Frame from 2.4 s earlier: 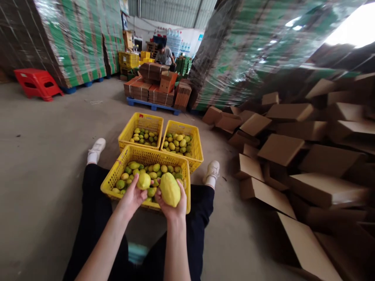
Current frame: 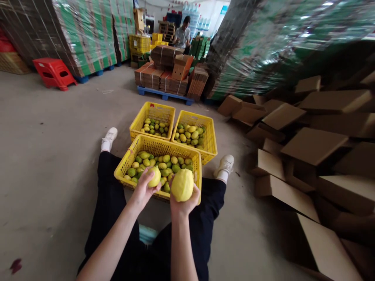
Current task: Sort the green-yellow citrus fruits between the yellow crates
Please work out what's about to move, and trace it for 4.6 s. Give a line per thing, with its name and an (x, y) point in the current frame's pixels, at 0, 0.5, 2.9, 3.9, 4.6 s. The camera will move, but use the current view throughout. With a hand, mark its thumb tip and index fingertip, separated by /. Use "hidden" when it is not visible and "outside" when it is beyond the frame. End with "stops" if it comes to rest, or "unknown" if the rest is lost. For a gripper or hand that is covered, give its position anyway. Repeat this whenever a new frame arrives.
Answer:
left hand: (152, 168)/(155, 171) (150, 165)/(156, 169) (138, 179)/(137, 176) (135, 174)/(138, 174) (152, 170)/(156, 170)

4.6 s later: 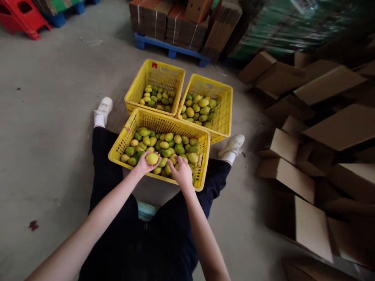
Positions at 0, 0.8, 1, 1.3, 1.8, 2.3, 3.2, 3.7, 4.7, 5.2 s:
round yellow lemon: (152, 158) (147, 162) (144, 159) (132, 171) (125, 184) (110, 181) (97, 209) (142, 137) (160, 138) (163, 137)
blemished yellow lemon: hidden hidden hidden hidden hidden hidden (178, 157) (177, 169) (190, 142) (182, 143)
left hand: (152, 151)/(157, 152) (144, 155)/(150, 153) (137, 156)/(146, 151) (125, 165)/(136, 162) (125, 174)/(136, 180) (111, 171)/(123, 172) (99, 192)/(107, 203) (137, 119)/(149, 139) (159, 149)/(162, 128) (162, 148)/(163, 127)
right hand: (168, 162)/(172, 158) (167, 167)/(171, 161) (171, 168)/(173, 164) (171, 167)/(174, 165) (169, 158)/(171, 154) (166, 157)/(167, 152) (171, 155)/(175, 151) (173, 165)/(172, 157) (180, 148)/(188, 133) (174, 150)/(183, 134)

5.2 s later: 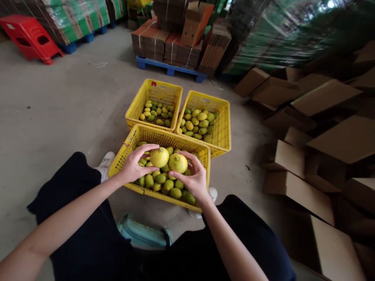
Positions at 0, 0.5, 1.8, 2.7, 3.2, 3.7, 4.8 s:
round yellow lemon: (159, 157) (162, 157) (156, 152) (170, 134) (169, 156) (166, 135) (149, 128)
blemished yellow lemon: (178, 163) (180, 167) (184, 154) (196, 144) (198, 175) (192, 148) (193, 147)
left hand: (158, 168)/(159, 147) (156, 155)/(161, 157) (156, 138)/(163, 138) (175, 133)/(173, 125) (170, 170)/(171, 146) (165, 142)/(160, 130) (144, 119)/(154, 122)
right hand: (169, 172)/(179, 154) (185, 155)/(183, 156) (187, 141)/(181, 142) (198, 138)/(196, 129) (189, 184)/(196, 160) (186, 147)/(194, 140) (195, 146)/(187, 141)

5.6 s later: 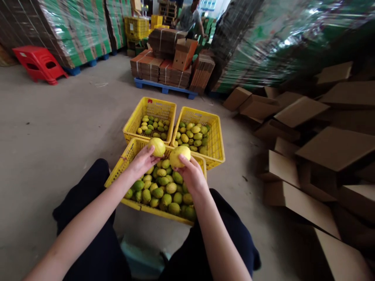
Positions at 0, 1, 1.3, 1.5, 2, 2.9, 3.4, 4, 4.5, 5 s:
round yellow lemon: (156, 148) (156, 147) (152, 156) (153, 157) (151, 163) (152, 159) hidden hidden hidden hidden
blemished yellow lemon: (180, 157) (172, 153) (167, 162) (166, 164) (185, 167) (188, 160) (204, 163) (185, 179) (196, 154) (204, 144)
left hand: (157, 144)/(158, 144) (155, 146)/(155, 141) (157, 151)/(155, 147) (150, 145)/(158, 149) (152, 145)/(158, 153) (151, 149)/(161, 153) unknown
right hand: (179, 154)/(177, 153) (171, 162)/(179, 149) (170, 161)/(170, 155) (179, 157)/(170, 159) (209, 153)/(191, 158) (202, 154)/(193, 150) (220, 161)/(211, 156) (195, 179)/(187, 176) (209, 165)/(204, 164) (206, 184)/(202, 182)

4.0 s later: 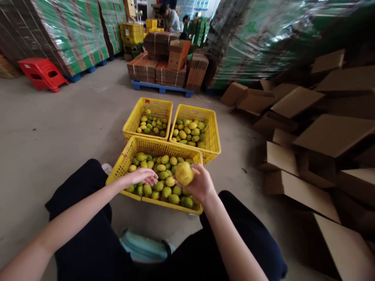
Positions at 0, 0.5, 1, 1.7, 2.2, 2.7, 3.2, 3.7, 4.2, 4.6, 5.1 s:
blemished yellow lemon: (184, 173) (194, 149) (201, 140) stops
large oval pale yellow lemon: hidden hidden hidden hidden (165, 161) (189, 167) (200, 172) (191, 165) (184, 153) (174, 153) (183, 144)
small green lemon: hidden hidden hidden hidden hidden hidden hidden (142, 150) (161, 149) (156, 147) (161, 147)
left hand: (158, 175)/(156, 179) (141, 170)/(142, 173) (147, 176)/(143, 176) (156, 168)/(154, 161) (167, 155)/(164, 157) (142, 168)/(140, 168) (143, 172)/(144, 171) (144, 157)/(144, 149) (162, 159)/(162, 142) (157, 155)/(158, 139) (162, 157)/(160, 140)
right hand: (188, 166)/(181, 164) (202, 154)/(198, 154) (198, 170)/(195, 169) (188, 175)/(187, 175) (182, 162)/(180, 162) (193, 158)/(187, 158) (201, 166)/(192, 167) (199, 156)/(185, 165) (181, 156)/(191, 147) (165, 160)/(181, 145) (178, 144)/(190, 136)

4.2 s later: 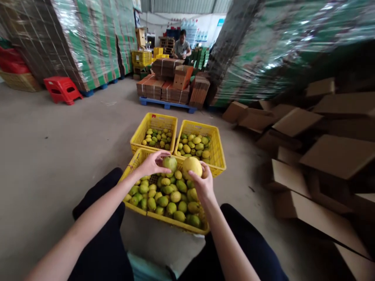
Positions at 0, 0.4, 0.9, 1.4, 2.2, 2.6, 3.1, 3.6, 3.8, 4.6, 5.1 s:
large oval pale yellow lemon: (192, 169) (183, 169) (191, 160) (192, 164) (180, 163) (176, 166) (179, 170) (180, 166) (185, 168) (183, 164) (178, 171)
small green lemon: (169, 164) (165, 162) (170, 162) (172, 166) (163, 158) (161, 160) (162, 169) (161, 166) (163, 163) (165, 162) (156, 160)
left hand: (171, 174)/(170, 157) (166, 169)/(168, 154) (171, 172)/(169, 155) (174, 175)/(172, 159) (165, 167)/(162, 151) (161, 159)/(160, 155) (161, 159)/(165, 164) (158, 161)/(165, 162) (161, 156)/(167, 160) (168, 171)/(165, 155) (156, 153)/(160, 154)
right hand: (190, 171)/(198, 163) (174, 175)/(189, 161) (187, 160)/(197, 153) (189, 163)/(197, 155) (173, 170)/(184, 155) (176, 166)/(179, 164) (183, 160)/(175, 164) (185, 159)/(177, 161) (190, 157)/(181, 160) (178, 167)/(187, 157) (180, 163)/(178, 164)

